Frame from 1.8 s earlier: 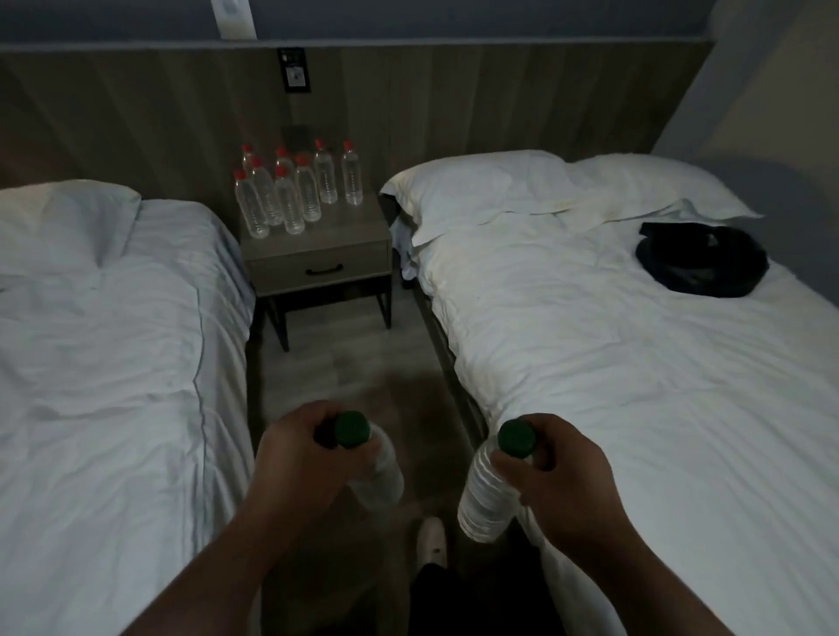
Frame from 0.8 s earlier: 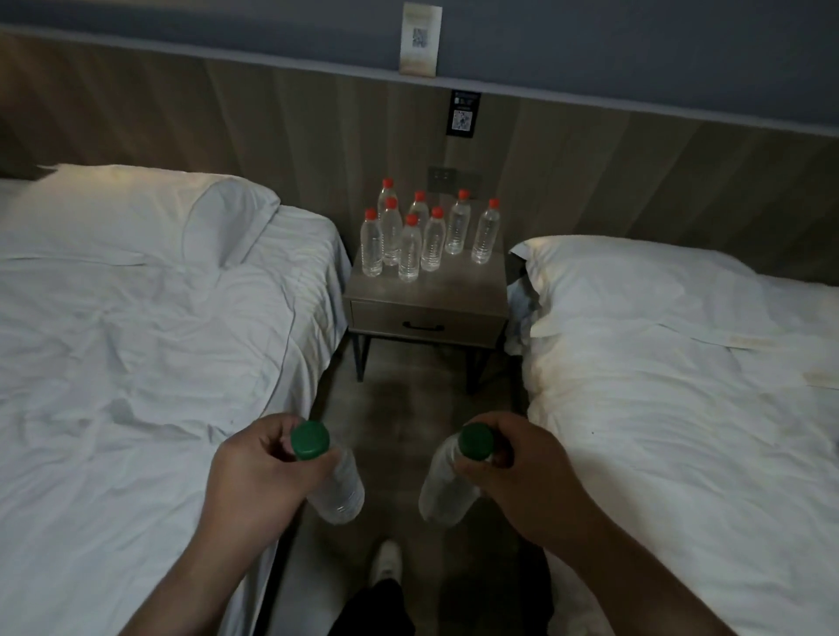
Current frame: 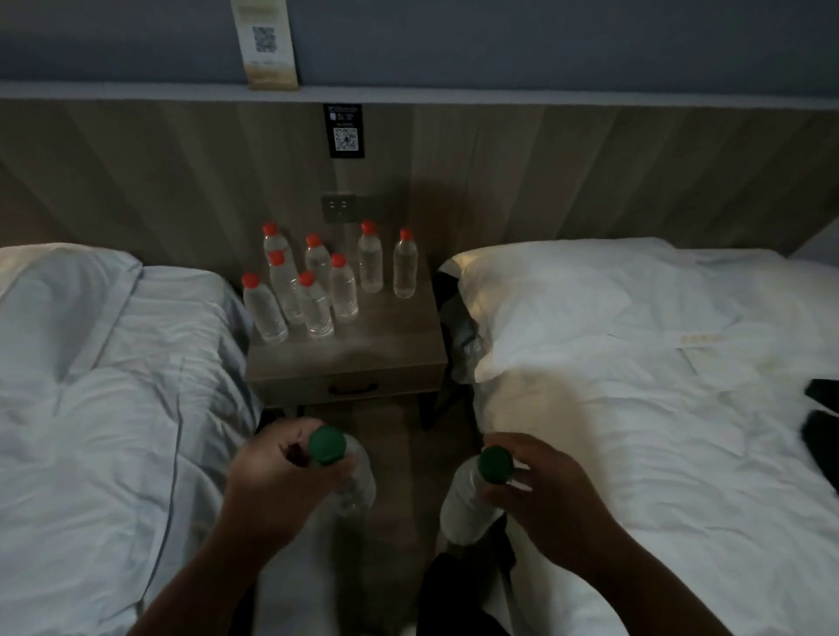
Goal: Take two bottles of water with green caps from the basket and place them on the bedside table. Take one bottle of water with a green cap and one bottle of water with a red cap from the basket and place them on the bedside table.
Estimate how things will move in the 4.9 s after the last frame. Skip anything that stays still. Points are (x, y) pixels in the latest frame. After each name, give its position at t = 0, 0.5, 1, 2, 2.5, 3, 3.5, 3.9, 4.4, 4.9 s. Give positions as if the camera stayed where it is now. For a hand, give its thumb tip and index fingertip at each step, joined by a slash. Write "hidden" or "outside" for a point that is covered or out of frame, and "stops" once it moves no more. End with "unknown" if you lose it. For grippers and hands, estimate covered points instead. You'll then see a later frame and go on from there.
green-capped water bottle: (347, 473) (395, 317) (379, 264) (386, 274) (386, 274) (386, 274) (386, 274) hidden hidden hidden
green-capped water bottle: (473, 497) (476, 329) (416, 292) (417, 287) (417, 287) (417, 287) (417, 287) hidden hidden hidden
left hand: (362, 466)/(342, 466) (398, 314)/(387, 300) (388, 264)/(381, 258) (395, 257)/(384, 245) (413, 231)/(426, 233) (459, 213)/(458, 212) (451, 250)/(461, 258) (527, 419)/(545, 438) outside outside
right hand: (477, 492)/(476, 456) (476, 311)/(479, 303) (418, 279)/(425, 277) (437, 250)/(440, 251) (519, 258)/(515, 245) (537, 254)/(535, 247) (483, 303)/(485, 299) (507, 600)/(520, 598) outside unknown

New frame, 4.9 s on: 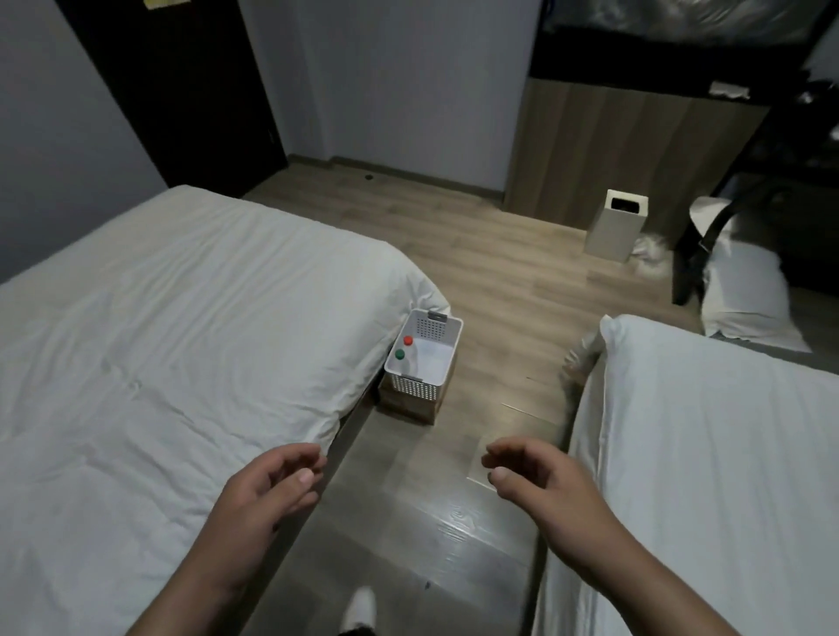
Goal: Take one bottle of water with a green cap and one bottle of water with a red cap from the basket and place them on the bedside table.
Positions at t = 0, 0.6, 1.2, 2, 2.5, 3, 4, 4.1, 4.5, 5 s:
left hand: (315, 477)/(322, 455) (355, 310)/(361, 306) (531, 255)/(538, 246) (486, 173)/(480, 187) (495, 145)/(493, 149) (504, 133)/(497, 139) (485, 300)/(485, 295) (472, 311)/(470, 305) (416, 337)/(410, 342) (408, 353)/(392, 359)
right hand: (492, 475)/(485, 457) (472, 330)/(470, 316) (644, 280)/(642, 268) (572, 179)/(569, 169) (570, 148)/(566, 142) (546, 121)/(540, 114) (462, 237)/(456, 238) (452, 259)/(443, 262) (424, 323)/(411, 326) (415, 345)/(406, 344)

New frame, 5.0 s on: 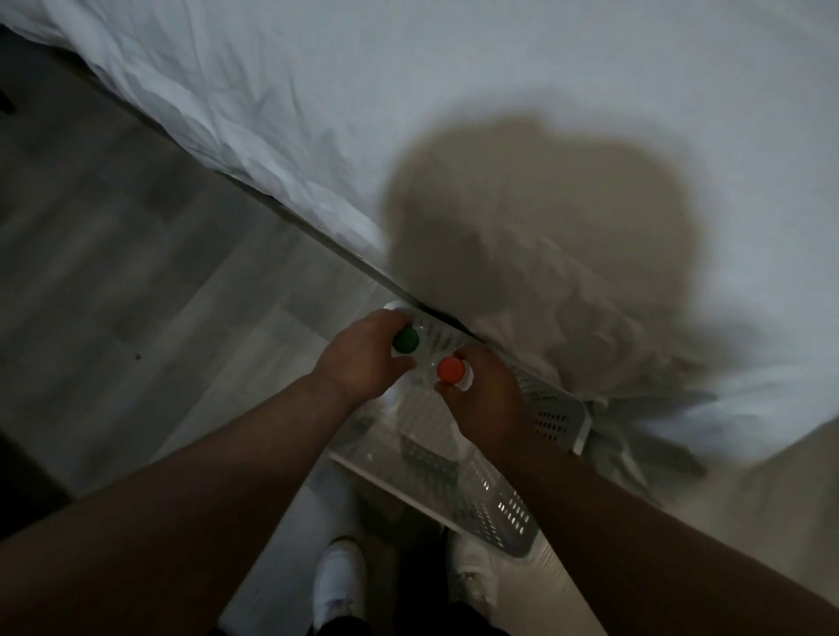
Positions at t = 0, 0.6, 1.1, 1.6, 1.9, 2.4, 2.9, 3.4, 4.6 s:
green-capped water bottle: (401, 357) (382, 371) hidden hidden hidden hidden hidden hidden outside
red-capped water bottle: (452, 380) (536, 392) hidden hidden hidden hidden hidden hidden outside
left hand: (413, 362)/(408, 319) (392, 355)/(361, 336) unknown
right hand: (437, 386)/(451, 364) (510, 394)/(531, 352) unknown

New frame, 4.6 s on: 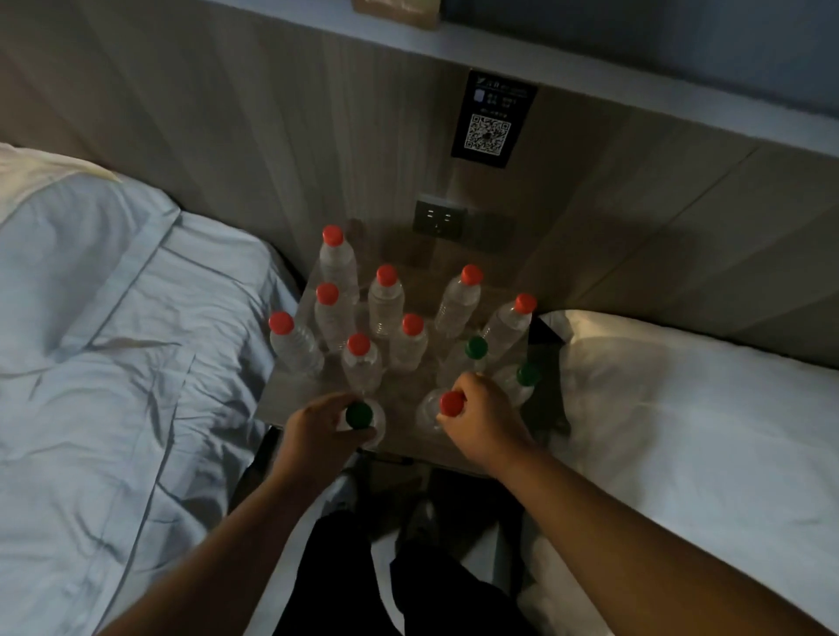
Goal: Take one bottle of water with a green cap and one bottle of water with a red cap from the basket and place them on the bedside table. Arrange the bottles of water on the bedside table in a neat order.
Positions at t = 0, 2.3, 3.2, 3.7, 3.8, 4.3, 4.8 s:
green-capped water bottle: (363, 422) (376, 412) stops
red-capped water bottle: (337, 261) (330, 238) (323, 206) stops
red-capped water bottle: (385, 300) (378, 282) (364, 239) (362, 233) stops
left hand: (375, 435)/(362, 404) (335, 240)/(336, 226) (338, 230)/(329, 208) (331, 238)/(314, 212) (322, 237)/(305, 226) (330, 300)/(334, 282) (331, 306)/(338, 287)
right hand: (440, 412)/(454, 405) (396, 263)/(403, 272) (343, 228)/(359, 224) (341, 232)/(365, 220) (341, 230)/(367, 214) (393, 296)/(401, 278) (410, 314)/(408, 313)

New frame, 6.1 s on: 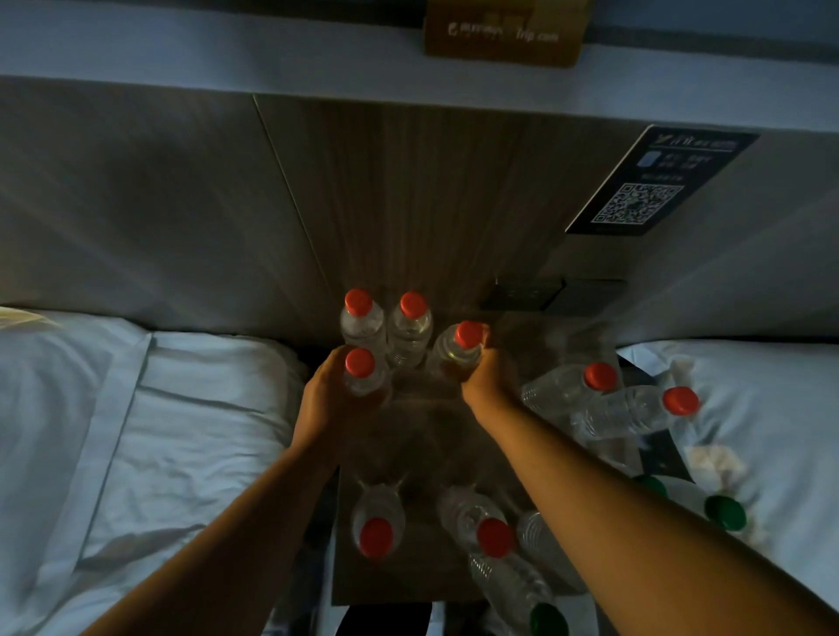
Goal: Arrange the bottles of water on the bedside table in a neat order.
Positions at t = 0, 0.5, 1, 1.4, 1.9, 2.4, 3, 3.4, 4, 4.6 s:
red-capped water bottle: (456, 350) (458, 333) (456, 324) stops
red-capped water bottle: (378, 522) (378, 522) (378, 522) (378, 522) (377, 528) (390, 500) (415, 394) (421, 365) (413, 369) (413, 369)
red-capped water bottle: (476, 522) (476, 522) (476, 522) (476, 522) (472, 522) (475, 494) (472, 384) (475, 377) (465, 369) (464, 365)
left hand: (389, 384)/(373, 358) (392, 371)/(365, 339) (393, 373)/(366, 325) (373, 406)/(353, 402) (405, 564)/(390, 528) (419, 521)/(395, 491) (424, 405)/(420, 376) (431, 377)/(417, 322) (410, 399)/(352, 348) (408, 387)/(366, 353)
right hand: (460, 358)/(467, 348) (437, 339)/(456, 330) (441, 333)/(454, 332) (460, 372)/(484, 356) (480, 548)/(478, 499) (503, 495)/(494, 495) (489, 380)/(480, 369) (465, 387)/(478, 361) (445, 382)/(455, 370) (449, 384)/(456, 369)

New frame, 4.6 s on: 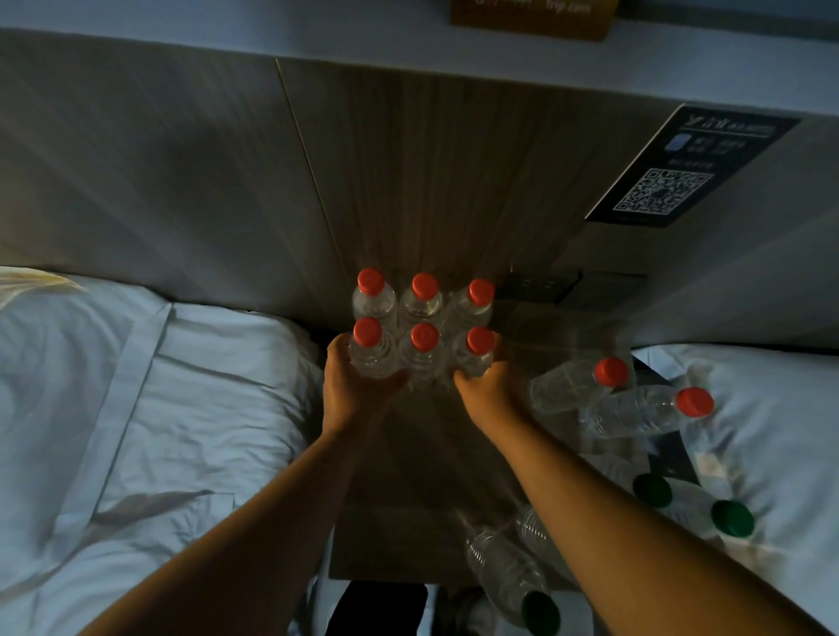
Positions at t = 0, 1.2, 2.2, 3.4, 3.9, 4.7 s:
red-capped water bottle: (577, 384) (577, 384) (586, 386) (426, 445) (373, 431) (364, 403)
red-capped water bottle: (646, 410) (646, 410) (651, 415) (516, 440) (434, 437) (435, 413)
left hand: (415, 369)/(376, 332) (386, 384)/(354, 374) (621, 389)/(609, 356) (443, 453)/(432, 441) (384, 443)/(371, 429) (382, 438)/(358, 393)
right hand: (456, 370)/(465, 356) (486, 388)/(507, 349) (693, 405)/(700, 417) (553, 454)/(546, 427) (449, 437)/(439, 445) (420, 425)/(425, 410)

